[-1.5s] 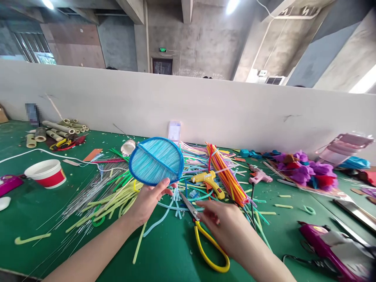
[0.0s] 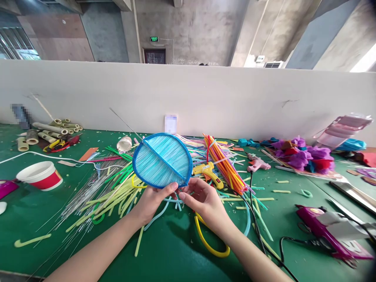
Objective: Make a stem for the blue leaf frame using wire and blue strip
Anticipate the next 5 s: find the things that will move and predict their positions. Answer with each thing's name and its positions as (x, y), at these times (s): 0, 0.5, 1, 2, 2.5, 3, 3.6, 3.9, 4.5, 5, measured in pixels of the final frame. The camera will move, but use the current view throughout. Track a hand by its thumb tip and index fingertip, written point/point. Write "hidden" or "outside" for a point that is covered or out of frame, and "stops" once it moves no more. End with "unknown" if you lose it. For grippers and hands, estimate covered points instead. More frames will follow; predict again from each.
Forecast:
blue leaf frame with wire stem: (162, 161) (164, 161) (157, 185) (159, 174) (157, 168) (162, 170) (164, 164) (168, 166) (167, 165) (173, 172)
left hand: (176, 184)/(178, 186) (177, 187)/(180, 189) (178, 187)/(177, 192) (183, 192)/(182, 185) (177, 186)/(180, 191) (178, 186)/(183, 191) (161, 169)/(154, 162) (166, 173)/(162, 167) (168, 175)/(165, 171) (159, 177)/(172, 166)
right hand: (179, 193)/(182, 187) (183, 189)/(186, 190) (184, 187)/(186, 191) (181, 183)/(183, 188) (193, 178)/(190, 177) (187, 182)/(186, 192) (192, 182)/(190, 178) (189, 185)/(185, 185) (209, 177)/(203, 186) (203, 171)/(187, 181)

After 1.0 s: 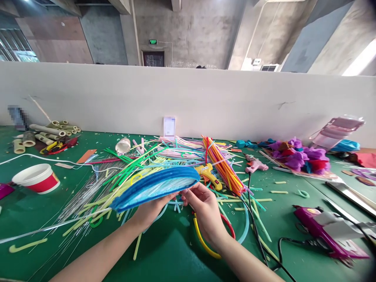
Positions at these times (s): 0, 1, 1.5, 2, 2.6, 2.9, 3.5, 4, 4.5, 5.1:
blue leaf frame with wire stem: (156, 186) (158, 176) (156, 170) (161, 172) (163, 166) (167, 168) (166, 166) (172, 174) (177, 167) (181, 167)
left hand: (177, 189)/(176, 194) (182, 193)/(181, 186) (176, 187)/(180, 192) (177, 188)/(182, 192) (160, 171)/(153, 164) (165, 174)/(161, 168) (167, 177)/(164, 173) (158, 179)/(171, 167) (151, 165)/(162, 170) (162, 169)/(164, 171)
right hand: (182, 189)/(185, 192) (180, 184)/(182, 189) (192, 179)/(189, 178) (186, 183)/(185, 193) (191, 184)/(189, 179) (188, 187)/(184, 186) (208, 178)/(202, 188) (202, 172)/(186, 183) (187, 186)/(184, 183) (187, 188)/(182, 182)

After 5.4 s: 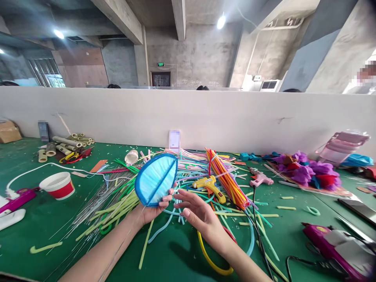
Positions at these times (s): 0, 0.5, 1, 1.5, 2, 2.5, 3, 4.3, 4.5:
blue leaf frame with wire stem: (157, 179) (153, 184) (164, 204) (174, 197) (174, 201) (172, 198) (172, 201) (149, 168) (155, 158)
scissors with red and yellow handles: (203, 227) (203, 227) (203, 227) (203, 227) (203, 227) (203, 227) (203, 227) (208, 197) (215, 177)
left hand: (167, 190)/(172, 187) (166, 189)/(176, 188) (176, 202)/(190, 221) (157, 173)/(171, 179) (164, 181)/(171, 182) (163, 180)/(169, 181) (164, 180)/(170, 181) (138, 166)/(142, 161) (147, 161)/(142, 151)
right hand: (184, 210)/(178, 192) (184, 202)/(179, 196) (186, 198)/(188, 209) (199, 190)/(199, 203) (202, 188)/(198, 199) (197, 195)/(196, 195) (195, 196)/(198, 201) (195, 209)/(196, 195) (200, 180)/(206, 174)

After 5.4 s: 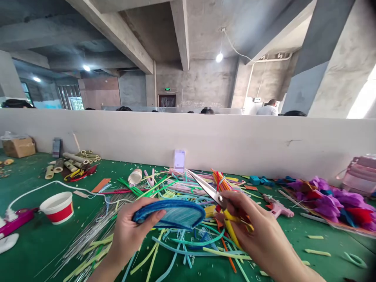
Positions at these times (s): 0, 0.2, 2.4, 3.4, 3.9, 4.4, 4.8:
blue leaf frame with wire stem: (170, 214) (168, 222) (161, 250) (131, 246) (110, 216) (121, 221) (119, 224)
scissors with red and yellow handles: (225, 206) (235, 230) (226, 240) (251, 265) (230, 276) stops
left hand: (164, 211)/(161, 208) (156, 216)/(151, 212) (152, 244)/(151, 238) (118, 217)/(117, 220) (83, 225)/(95, 215) (109, 229)/(110, 216) (112, 238)/(109, 217)
right hand: (222, 215)/(216, 200) (227, 242)/(225, 227) (243, 251)/(214, 221) (260, 277)/(253, 268) outside unknown

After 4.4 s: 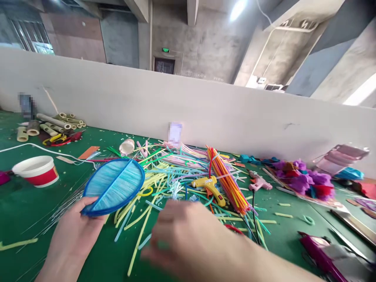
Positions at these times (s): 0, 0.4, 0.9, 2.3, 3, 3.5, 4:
blue leaf frame with wire stem: (114, 186) (112, 189) (110, 189) (173, 209) (183, 193) stops
light blue pipe cleaner: hidden hidden (160, 157) (217, 198) (197, 183) (190, 186) (184, 184)
left hand: (100, 193)/(101, 181) (105, 201)/(100, 182) (102, 201)/(97, 184) (161, 209)/(154, 184) (184, 175)/(184, 168) (181, 175)/(186, 169) (178, 174)/(184, 169)

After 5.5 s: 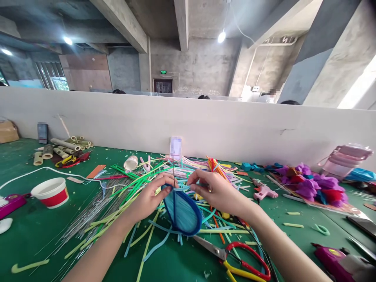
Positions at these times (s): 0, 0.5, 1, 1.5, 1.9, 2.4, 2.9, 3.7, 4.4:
light blue pipe cleaner: (189, 189) (202, 187) (224, 188) (224, 192) (228, 189) (238, 194) (235, 206) (239, 203) (245, 209)
left hand: (173, 186)/(179, 190) (176, 187)/(178, 185) (178, 187)/(180, 185) (179, 188)/(182, 188) (179, 188)/(182, 188) (176, 187)/(179, 184) (184, 195)/(187, 187) (182, 196)/(182, 185) (184, 197)/(183, 179)
right hand: (192, 185)/(189, 187) (183, 186)/(183, 190) (186, 181)/(185, 187) (184, 184)/(182, 188) (190, 187)/(184, 190) (189, 193)/(183, 185) (192, 191)/(187, 191) (187, 196)/(182, 188) (189, 183)/(188, 185)

